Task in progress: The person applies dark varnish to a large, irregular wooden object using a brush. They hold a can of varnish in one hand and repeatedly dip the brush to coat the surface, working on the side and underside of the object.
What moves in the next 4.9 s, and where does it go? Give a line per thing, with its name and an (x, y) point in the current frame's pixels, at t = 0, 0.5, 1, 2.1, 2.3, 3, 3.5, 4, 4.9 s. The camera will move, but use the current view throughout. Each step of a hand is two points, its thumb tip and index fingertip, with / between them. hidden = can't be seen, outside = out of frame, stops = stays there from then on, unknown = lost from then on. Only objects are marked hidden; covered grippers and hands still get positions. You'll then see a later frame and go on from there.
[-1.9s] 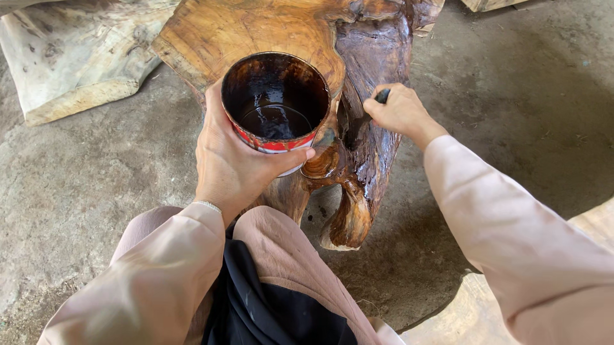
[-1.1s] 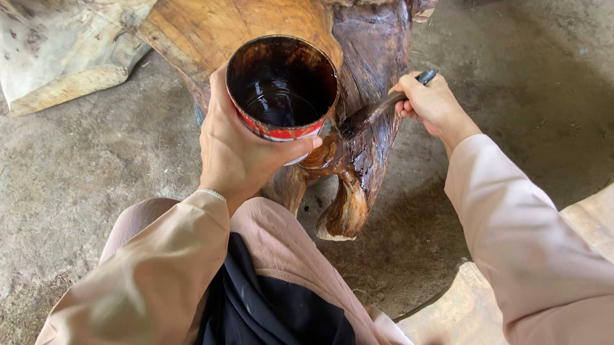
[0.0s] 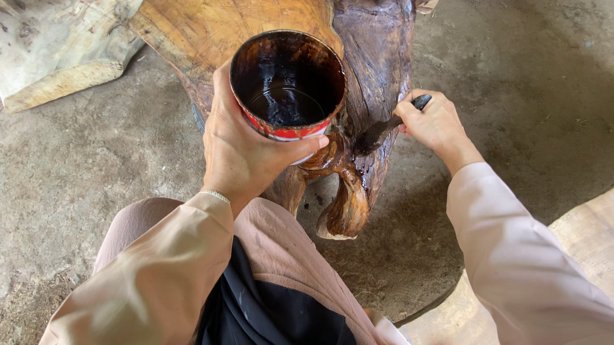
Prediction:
black-handled paintbrush: (389, 126) (380, 126) (386, 114) (392, 103) (395, 94) (388, 114) (391, 104) (395, 115) (413, 93)
right hand: (399, 109)/(397, 116) (386, 113)/(388, 117) (404, 99)/(395, 108) (422, 78)/(419, 88) (422, 74)/(415, 81) (413, 96)/(409, 103) (415, 86)/(407, 98) (426, 104)/(424, 113) (439, 88)/(428, 94)

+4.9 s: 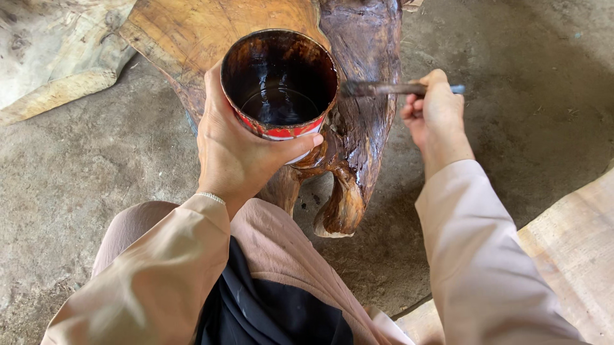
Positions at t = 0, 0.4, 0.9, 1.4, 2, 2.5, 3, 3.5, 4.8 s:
red and white varnish can: (279, 89) (282, 94) (276, 85) (270, 88) (276, 94) (274, 97) (267, 100) (266, 100) (199, 145)
black-handled paintbrush: (398, 89) (384, 94) (388, 100) (378, 56) (405, 41) (386, 98) (388, 101) (387, 99) (304, 67)
left hand: (314, 137)/(244, 58) (317, 139)/(250, 60) (312, 135)/(241, 53) (308, 135)/(233, 52) (315, 141)/(243, 59) (313, 145)/(240, 63) (303, 150)/(226, 66) (303, 150)/(229, 68) (248, 196)/(154, 115)
right hand: (423, 83)/(413, 89) (408, 81)/(397, 89) (412, 91)/(402, 100) (399, 50)/(390, 54) (430, 30)/(419, 34) (410, 78)/(397, 88) (415, 85)/(402, 95) (406, 79)/(394, 91) (318, 39)/(320, 51)

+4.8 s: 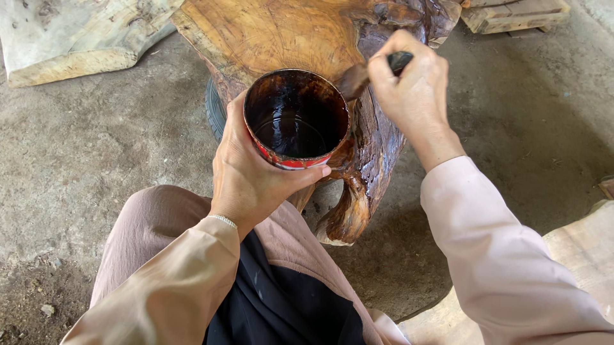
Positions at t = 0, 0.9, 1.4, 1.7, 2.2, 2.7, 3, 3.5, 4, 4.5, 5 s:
red and white varnish can: (296, 120) (291, 116) (289, 116) (287, 117) (299, 120) (314, 118) (316, 117) (316, 111) (327, 111) (337, 116) (341, 118)
black-handled paintbrush: (367, 76) (353, 66) (394, 51) (412, 89) (407, 123) (419, 110) (405, 112) (412, 135) (383, 91) (388, 93) (394, 145)
left hand: (325, 167)/(267, 91) (320, 165)/(261, 80) (316, 164)/(259, 82) (315, 163)/(258, 82) (325, 169)/(271, 90) (339, 166)/(287, 89) (339, 164)/(291, 86) (339, 157)/(291, 79) (346, 157)/(297, 79) (354, 163)/(308, 84) (357, 166)/(312, 86)
right hand: (385, 56)/(383, 66) (372, 43)/(369, 50) (403, 33)/(403, 42) (428, 75)/(423, 81) (431, 123)/(422, 126) (433, 106)/(428, 109) (416, 92)/(414, 104) (416, 111)/(421, 127) (386, 79)/(390, 83) (380, 94)/(390, 97) (395, 123)/(403, 131)

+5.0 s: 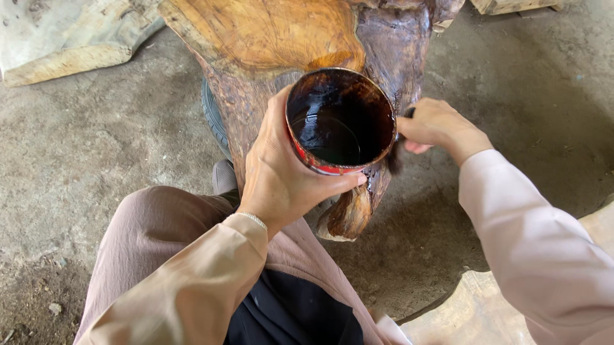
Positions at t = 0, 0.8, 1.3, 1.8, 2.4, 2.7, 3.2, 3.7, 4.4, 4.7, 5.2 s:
red and white varnish can: (340, 121) (368, 142) (362, 147) (361, 142) (362, 138) (362, 137) (363, 135) stops
black-handled paintbrush: (400, 141) (451, 134) (410, 203) (408, 148) (403, 213) (410, 174) (396, 191) (359, 224) (350, 222) (353, 224) (376, 222)
left hand: (359, 175)/(304, 85) (388, 198)/(336, 101) (385, 200)/(331, 104) (385, 198)/(331, 104) (385, 193)/(333, 100) (386, 192)/(333, 99) (389, 191)/(332, 98) (384, 191)/(329, 97) (388, 188)/(327, 93) stops
right hand: (401, 118)/(409, 125) (471, 124)/(458, 131) (425, 188)/(422, 195) (408, 142)/(407, 148) (417, 206)/(412, 210) (416, 174)/(413, 174) (410, 188)/(403, 191) (354, 231)/(362, 222) (351, 225)/(361, 215) (359, 238)/(358, 226) (373, 242)/(378, 230)

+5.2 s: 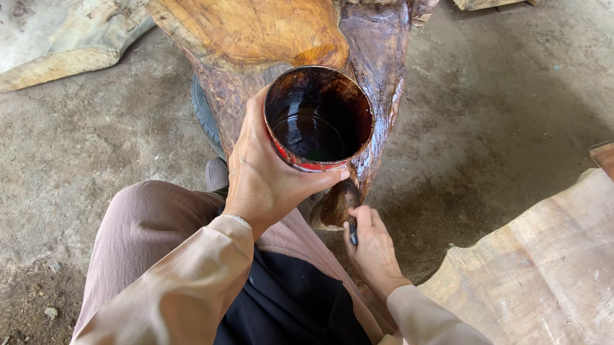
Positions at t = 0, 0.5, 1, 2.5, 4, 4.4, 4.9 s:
red and white varnish can: (319, 119) (317, 119) (316, 121) (307, 110) (390, 267) (401, 306) (376, 188)
black-handled paintbrush: (352, 211) (318, 225) (370, 237) (325, 209) (455, 267) (461, 288) (412, 160)
left hand: (343, 168)/(286, 85) (339, 166)/(288, 85) (339, 168)/(286, 90) (337, 159)/(269, 80) (429, 328)/(367, 213) outside/(379, 228) (404, 247)/(354, 142)
right hand: (350, 229)/(355, 218) (322, 240)/(315, 233) (379, 232)/(375, 236) (332, 200)/(329, 202) (476, 245)/(461, 258) (459, 291)/(468, 269) (401, 153)/(416, 150)

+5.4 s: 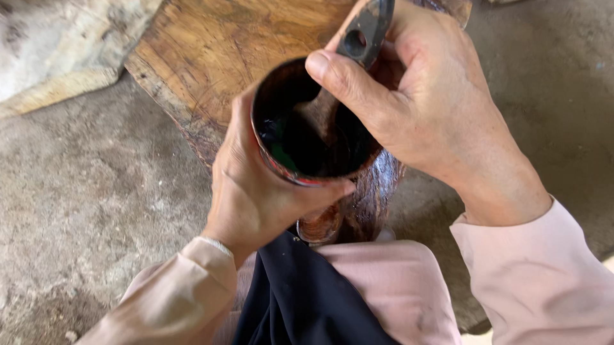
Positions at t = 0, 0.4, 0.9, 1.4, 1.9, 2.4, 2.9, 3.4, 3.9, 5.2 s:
red and white varnish can: (317, 122) outside hidden hidden hidden hidden hidden hidden outside outside
black-handled paintbrush: (338, 81) outside hidden hidden hidden hidden hidden hidden hidden hidden
left hand: (352, 184)/(282, 80) (485, 97)/outside unknown
right hand: (316, 64)/(346, 73) outside unknown

